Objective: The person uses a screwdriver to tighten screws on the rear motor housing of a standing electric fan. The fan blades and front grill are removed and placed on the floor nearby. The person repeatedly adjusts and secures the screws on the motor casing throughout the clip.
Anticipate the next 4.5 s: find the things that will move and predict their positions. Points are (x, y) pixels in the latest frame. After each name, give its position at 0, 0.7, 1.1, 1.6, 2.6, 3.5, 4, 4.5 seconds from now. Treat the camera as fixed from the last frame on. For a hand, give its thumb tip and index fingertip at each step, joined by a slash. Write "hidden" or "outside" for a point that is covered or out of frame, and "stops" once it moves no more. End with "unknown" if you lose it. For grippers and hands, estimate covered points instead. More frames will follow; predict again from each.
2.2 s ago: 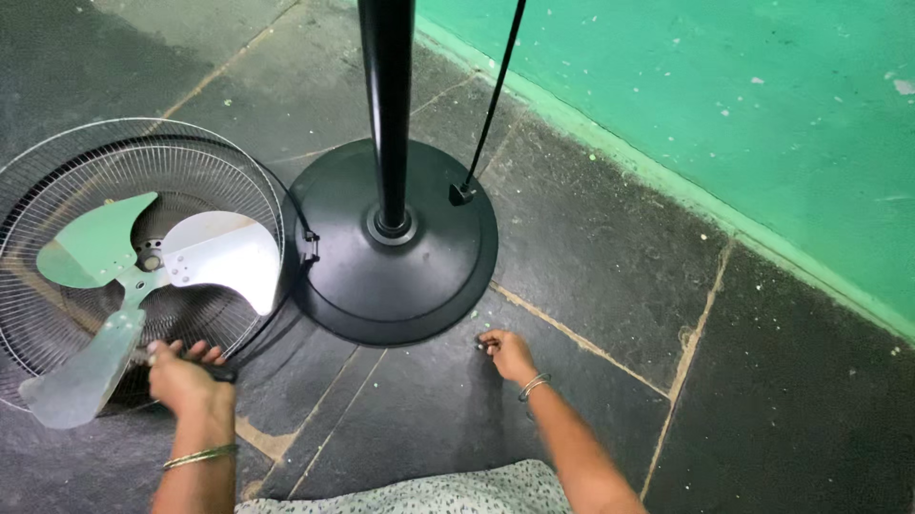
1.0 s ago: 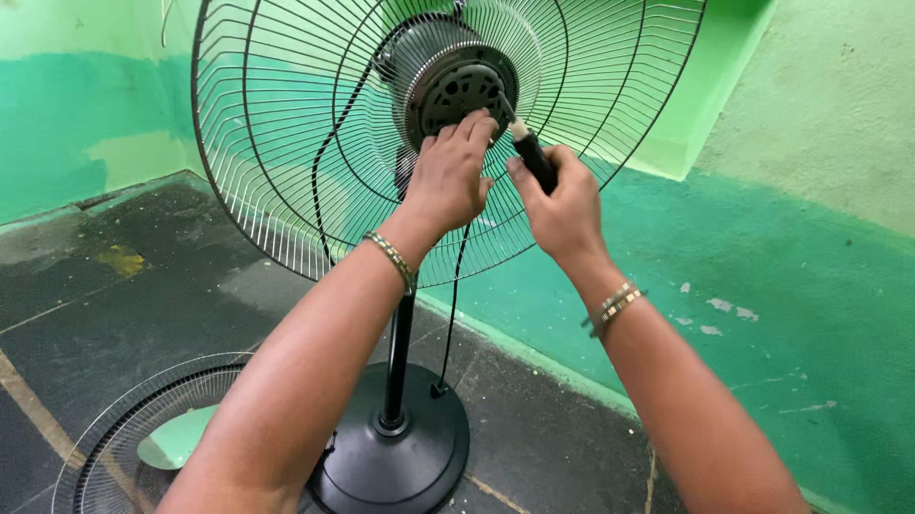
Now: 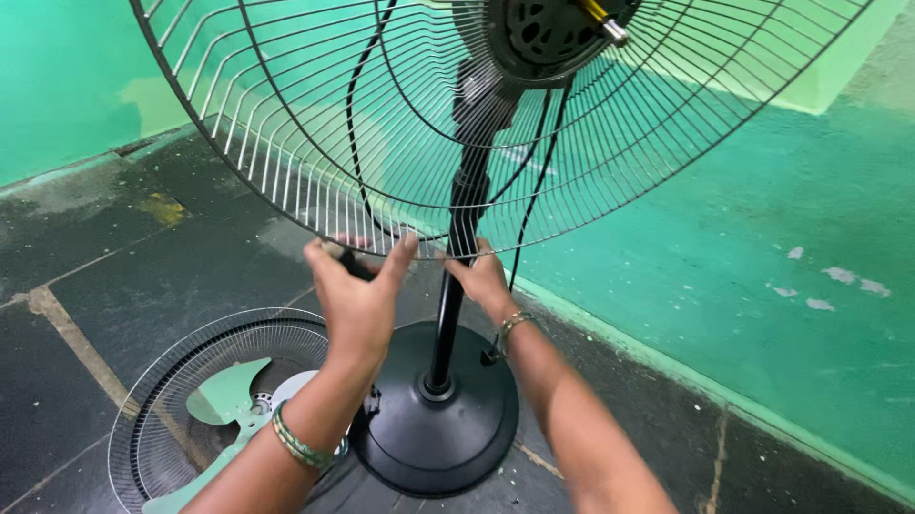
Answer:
black-handled screwdriver: (352, 263) (354, 267) (323, 333) (237, 442) (488, 382) hidden hidden hidden
black pedestal fan with rear grille: (486, 107) (505, 129) (494, 163) (468, 221) (461, 312) stops
left hand: (405, 248)/(361, 251) (371, 229)/(373, 245) (347, 298)/(348, 312) (265, 401)/(276, 394) (429, 284)/(469, 278) (763, 168)/(739, 148) (823, 166)/(857, 133) (869, 178)/outside
right hand: (438, 258)/(460, 248) (451, 246)/(469, 255) (434, 290)/(452, 286) (428, 365)/(433, 368) (527, 384)/(486, 364) unknown

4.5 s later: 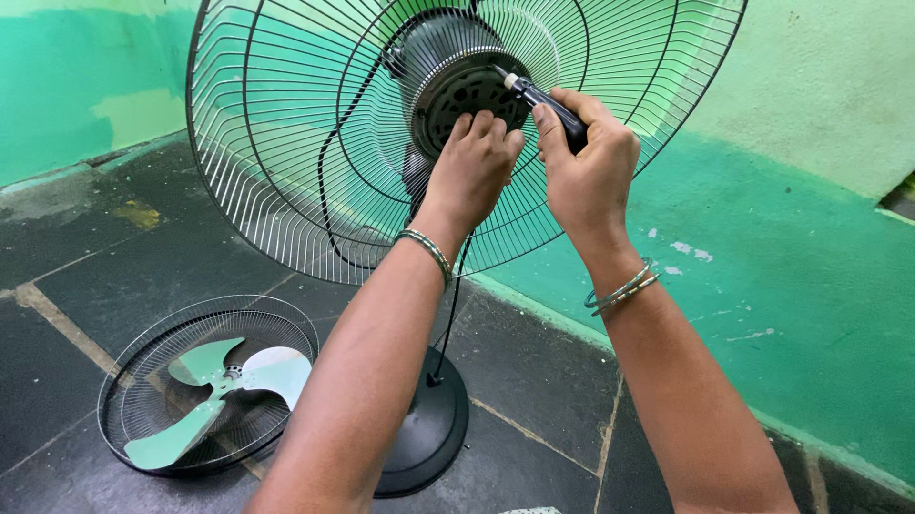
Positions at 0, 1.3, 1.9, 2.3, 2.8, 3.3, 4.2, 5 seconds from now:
black-handled screwdriver: (543, 103) (535, 98) (527, 83) (541, 83) (539, 93) (538, 94) (541, 93) (528, 88)
right hand: (540, 105)/(551, 93) (542, 114)/(550, 89) (530, 101)/(540, 70) (538, 82)/(550, 70) (540, 102)/(553, 79) (530, 95)/(544, 88) (534, 96)/(550, 88) (542, 105)/(541, 89)

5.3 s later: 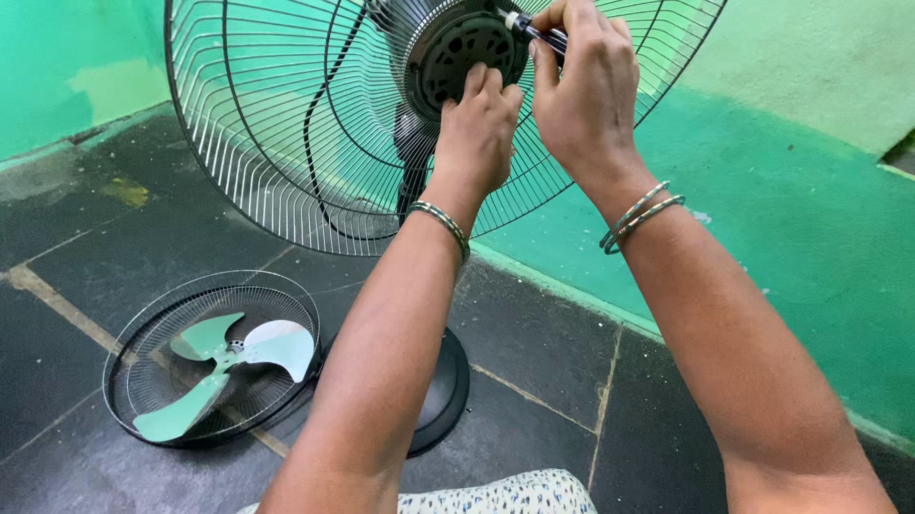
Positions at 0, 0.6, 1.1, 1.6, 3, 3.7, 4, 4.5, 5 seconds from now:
black-handled screwdriver: (540, 34) (529, 45) (535, 37) (528, 52) (438, 92) (460, 103) (461, 102) (459, 104) (435, 87)
left hand: (495, 133)/(505, 110) (497, 133)/(509, 102) (498, 139)/(506, 107) (495, 140)/(507, 105) (509, 122)/(502, 102) (457, 82)/(478, 83) (465, 79)/(488, 91) (476, 90)/(489, 85) (511, 116)/(511, 99)
right hand: (547, 46)/(546, 30) (524, 57)/(540, 37) (542, 50)/(536, 23) (524, 69)/(540, 43) (445, 122)/(452, 96) (451, 107)/(476, 97) (453, 110)/(477, 100) (451, 111)/(474, 100) (458, 114)/(445, 77)

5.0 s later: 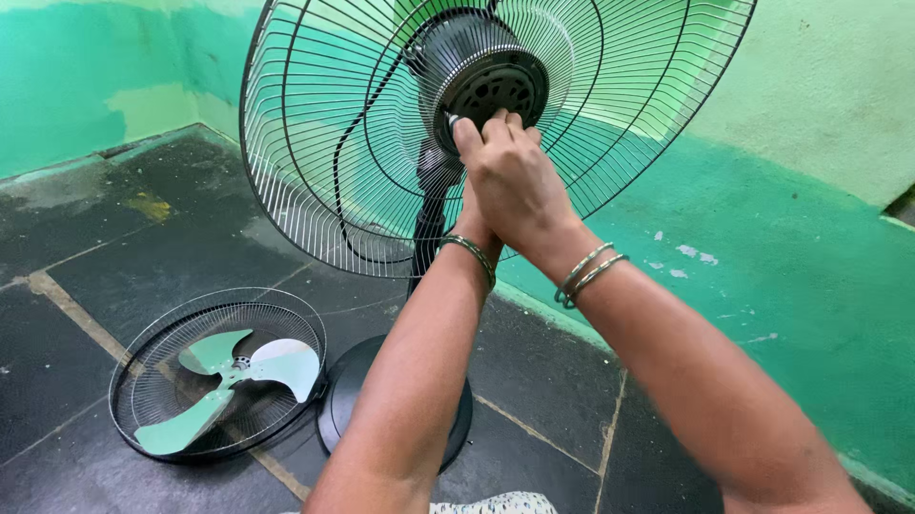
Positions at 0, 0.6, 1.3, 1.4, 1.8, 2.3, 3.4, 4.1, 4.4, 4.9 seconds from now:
black-handled screwdriver: (459, 130) (472, 142) (458, 131) (478, 150) (562, 161) (556, 161) (560, 149) (564, 148) (560, 148) (560, 155)
left hand: (526, 155)/(527, 141) (470, 136)/(467, 133) (518, 156)/(514, 146) (508, 160)/(502, 136) (505, 171)/(517, 153) (501, 170)/(512, 153) stops
right hand: (478, 153)/(468, 121) (467, 149)/(480, 125) (467, 151)/(462, 130) (479, 158)/(489, 134) (577, 168)/(575, 164) (573, 159)/(559, 171) (571, 149)/(577, 147) (564, 156)/(570, 139) (563, 153)/(571, 143) (562, 162)/(563, 142)

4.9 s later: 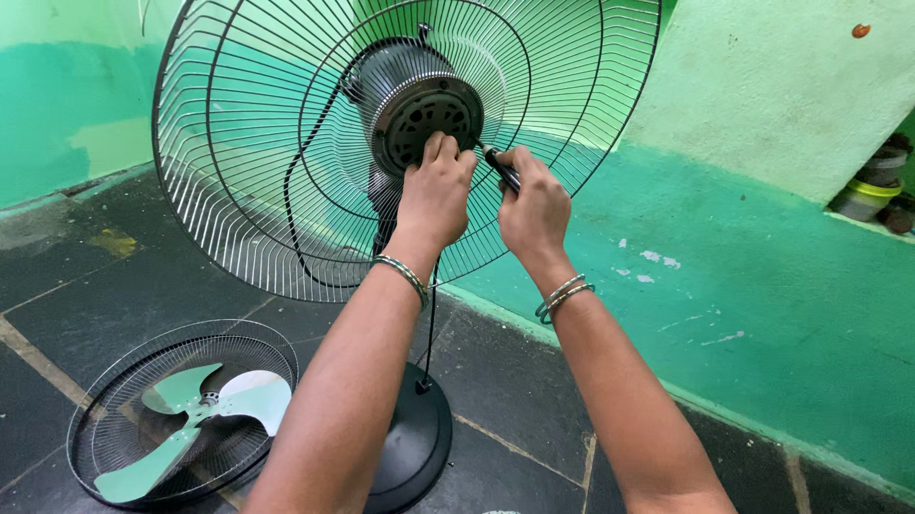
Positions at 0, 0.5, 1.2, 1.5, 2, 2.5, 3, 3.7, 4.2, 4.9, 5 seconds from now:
black-handled screwdriver: (503, 170) (494, 214) (453, 221) stops
left hand: (450, 194)/(463, 168) (432, 170)/(453, 151) (433, 182)/(460, 153) (440, 180)/(461, 150) (439, 174)/(456, 150) stops
right hand: (507, 177)/(505, 158) (495, 226)/(500, 209) (457, 221)/(451, 219) (454, 218)/(452, 214) (449, 219)/(453, 214) (451, 219)/(455, 199) (442, 217)/(450, 204) (437, 212)/(450, 206) (445, 211)/(453, 196) (444, 211)/(451, 207) (443, 212)/(452, 206)

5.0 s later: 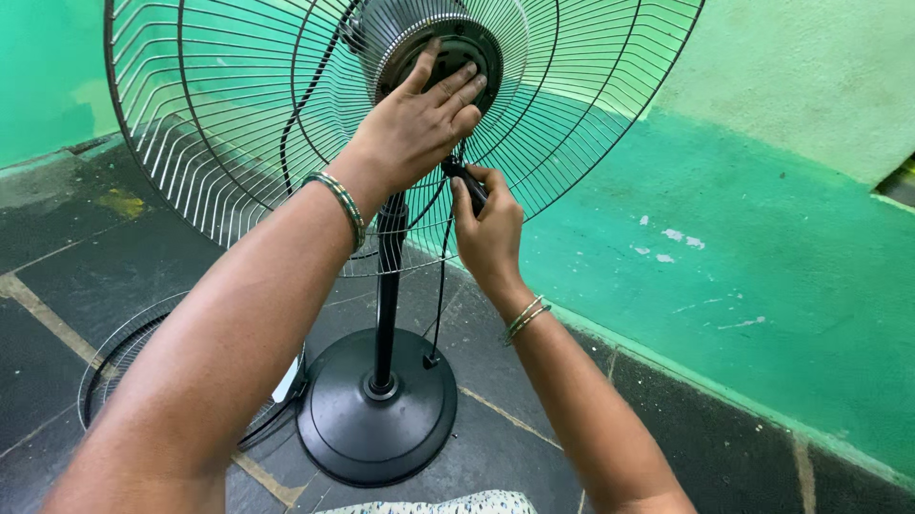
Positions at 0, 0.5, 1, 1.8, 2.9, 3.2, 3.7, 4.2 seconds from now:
black-handled screwdriver: (466, 183) (458, 173) (461, 166) (464, 165) (405, 249) (405, 204) (393, 151) (388, 144)
left hand: (455, 136)/(469, 105) (460, 139)/(465, 107) (458, 141)/(468, 109) (459, 139)/(471, 109) (385, 227)/(421, 240) (407, 215)/(405, 221) (407, 167)/(379, 155) (400, 157)/(381, 153)
right hand: (455, 180)/(466, 175) (457, 192)/(450, 167) (459, 173)/(466, 167) (459, 183)/(465, 174) (420, 241)/(419, 226) (461, 130)/(458, 103) (473, 147)/(462, 112) (456, 169)/(456, 108)

